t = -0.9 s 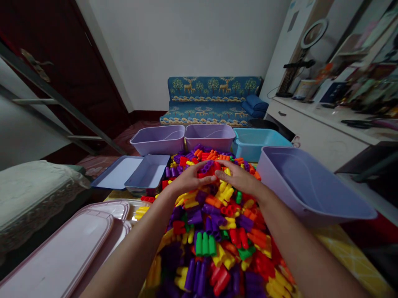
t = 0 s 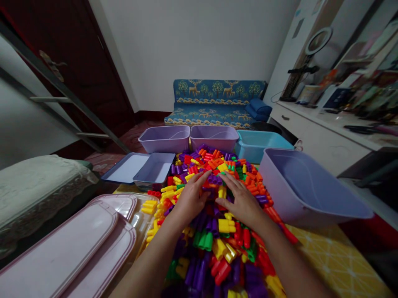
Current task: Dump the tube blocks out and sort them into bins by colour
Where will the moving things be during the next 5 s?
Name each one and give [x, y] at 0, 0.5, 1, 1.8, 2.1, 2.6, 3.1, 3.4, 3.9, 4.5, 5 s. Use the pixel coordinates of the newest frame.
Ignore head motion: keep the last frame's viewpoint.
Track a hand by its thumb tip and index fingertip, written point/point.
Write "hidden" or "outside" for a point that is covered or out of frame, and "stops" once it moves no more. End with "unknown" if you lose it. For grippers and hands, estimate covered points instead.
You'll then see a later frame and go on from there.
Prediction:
pile of multicoloured tube blocks: [215, 217] [216, 221] [215, 222] [215, 222] [215, 214] [214, 205] stops
left hand: [206, 192]/[211, 172] [201, 174]/[199, 163] [202, 189]/[202, 171] [210, 203]/[206, 183] [202, 176]/[200, 165] [207, 171]/[209, 163] [208, 174]/[210, 173] [206, 173]/[208, 173] [212, 174]/[211, 175] [208, 189]/[216, 177] [212, 177]/[212, 174]
right hand: [218, 198]/[220, 175] [219, 184]/[222, 168] [211, 196]/[213, 179] [222, 224]/[215, 206] [218, 182]/[217, 183] [216, 178]/[210, 165] [212, 182]/[208, 177] [233, 172]/[231, 169] [241, 184]/[242, 177] [228, 187]/[219, 172] [223, 185]/[218, 169]

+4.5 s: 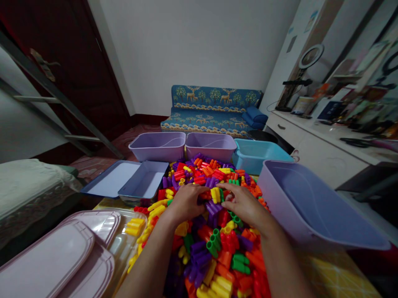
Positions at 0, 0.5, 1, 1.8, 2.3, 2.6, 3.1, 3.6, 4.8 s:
yellow tube block: [215, 195] [215, 194] [224, 188] [296, 204] stops
green tube block: hidden hidden [226, 197] [226, 197] [223, 197] [224, 192] [235, 160] [249, 153] hidden
left hand: [202, 206]/[212, 192] [208, 192]/[208, 188] [201, 187]/[207, 180] [207, 193]/[210, 185] [206, 193]/[210, 185] [206, 193]/[210, 185] [206, 194]/[210, 185] [207, 194]/[210, 185] [205, 174]/[207, 166]
right hand: [225, 203]/[215, 186] [220, 201]/[214, 182] [227, 186]/[223, 183] [244, 176]/[243, 173] [226, 200]/[226, 191] [227, 191]/[229, 187] [236, 166]/[240, 157] [239, 158]/[252, 150] [232, 181]/[234, 168]

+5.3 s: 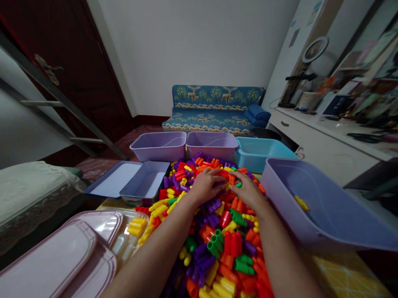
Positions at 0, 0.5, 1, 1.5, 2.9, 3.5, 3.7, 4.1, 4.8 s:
orange tube block: hidden hidden [217, 177] [213, 178] [201, 164] [201, 142] [203, 145] hidden hidden
left hand: [225, 187]/[228, 182] [218, 178]/[221, 178] [216, 184]/[222, 176] [223, 180]/[219, 166] [203, 165]/[198, 160] [199, 144]/[204, 142] [201, 151]/[203, 147] [204, 163]/[205, 151] [202, 188]/[203, 177]
right hand: [231, 185]/[228, 172] [230, 188]/[225, 183] [230, 186]/[225, 182] [230, 182]/[225, 177] [220, 193]/[216, 184] stops

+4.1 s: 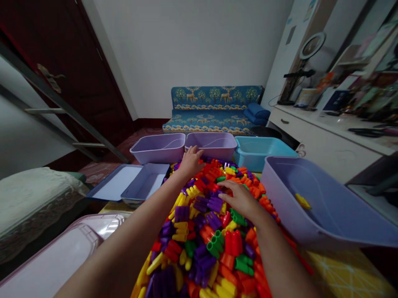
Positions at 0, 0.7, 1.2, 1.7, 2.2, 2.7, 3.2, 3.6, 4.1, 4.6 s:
purple tube block: hidden [204, 183] [204, 182] [178, 141] hidden hidden hidden hidden hidden hidden
left hand: [203, 164]/[203, 152] [201, 189]/[202, 178] [201, 185]/[203, 181] [177, 145]/[176, 143] [165, 149]/[164, 151] [178, 174]/[181, 171] [183, 193]/[184, 180] [189, 193]/[191, 185] [192, 194]/[194, 186] [187, 226]/[190, 195]
right hand: [220, 195]/[216, 185] [220, 195]/[215, 186] [220, 195]/[215, 185] [219, 194]/[215, 184] [218, 193]/[214, 186] [218, 193]/[213, 186] [218, 193]/[214, 186] [218, 193]/[214, 186] [217, 190]/[213, 180] [221, 216]/[219, 194]

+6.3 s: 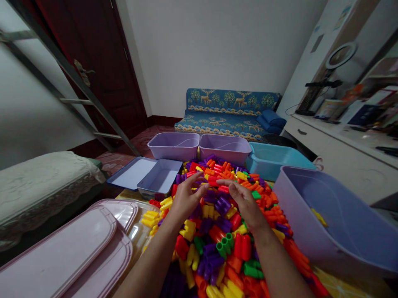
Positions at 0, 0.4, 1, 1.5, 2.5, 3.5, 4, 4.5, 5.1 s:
red tube block: hidden hidden hidden hidden hidden [215, 191] [157, 175] [161, 183] [161, 183]
left hand: [209, 185]/[206, 174] [207, 183]/[202, 177] [194, 182]/[196, 177] [194, 182]/[196, 178] [205, 187]/[208, 181] [218, 196]/[216, 184] [159, 173]/[152, 174] [162, 173]/[154, 172] [214, 224]/[216, 212]
right hand: [229, 183]/[217, 181] [229, 186]/[214, 182] [237, 181]/[221, 179] [233, 198]/[222, 187] [224, 195]/[219, 191] [219, 190]/[222, 189] [220, 189]/[219, 187] [220, 192]/[218, 190] [231, 218]/[223, 202]

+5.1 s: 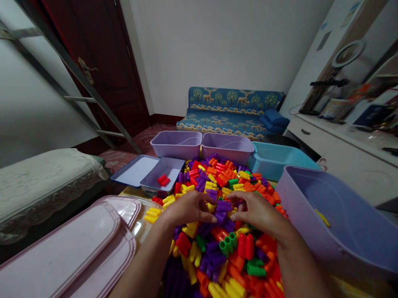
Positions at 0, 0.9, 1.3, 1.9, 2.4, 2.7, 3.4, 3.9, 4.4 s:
handful of yellow tube blocks: [239, 188] [234, 197] [293, 173] [338, 198] hidden hidden hidden hidden hidden
left hand: [217, 222]/[218, 210] [214, 206]/[220, 187] [211, 203]/[216, 191] [214, 202]/[221, 191] [212, 201]/[217, 192] [214, 204]/[211, 184] [221, 207]/[220, 183] [225, 209]/[227, 187] [225, 208]/[228, 190]
right hand: [234, 216]/[225, 201] [229, 199]/[231, 194] [285, 175]/[288, 174] [324, 189]/[311, 184] [247, 197]/[251, 197] [246, 214]/[243, 199] [229, 190]/[224, 179] [228, 197]/[224, 191] [231, 199]/[225, 194]

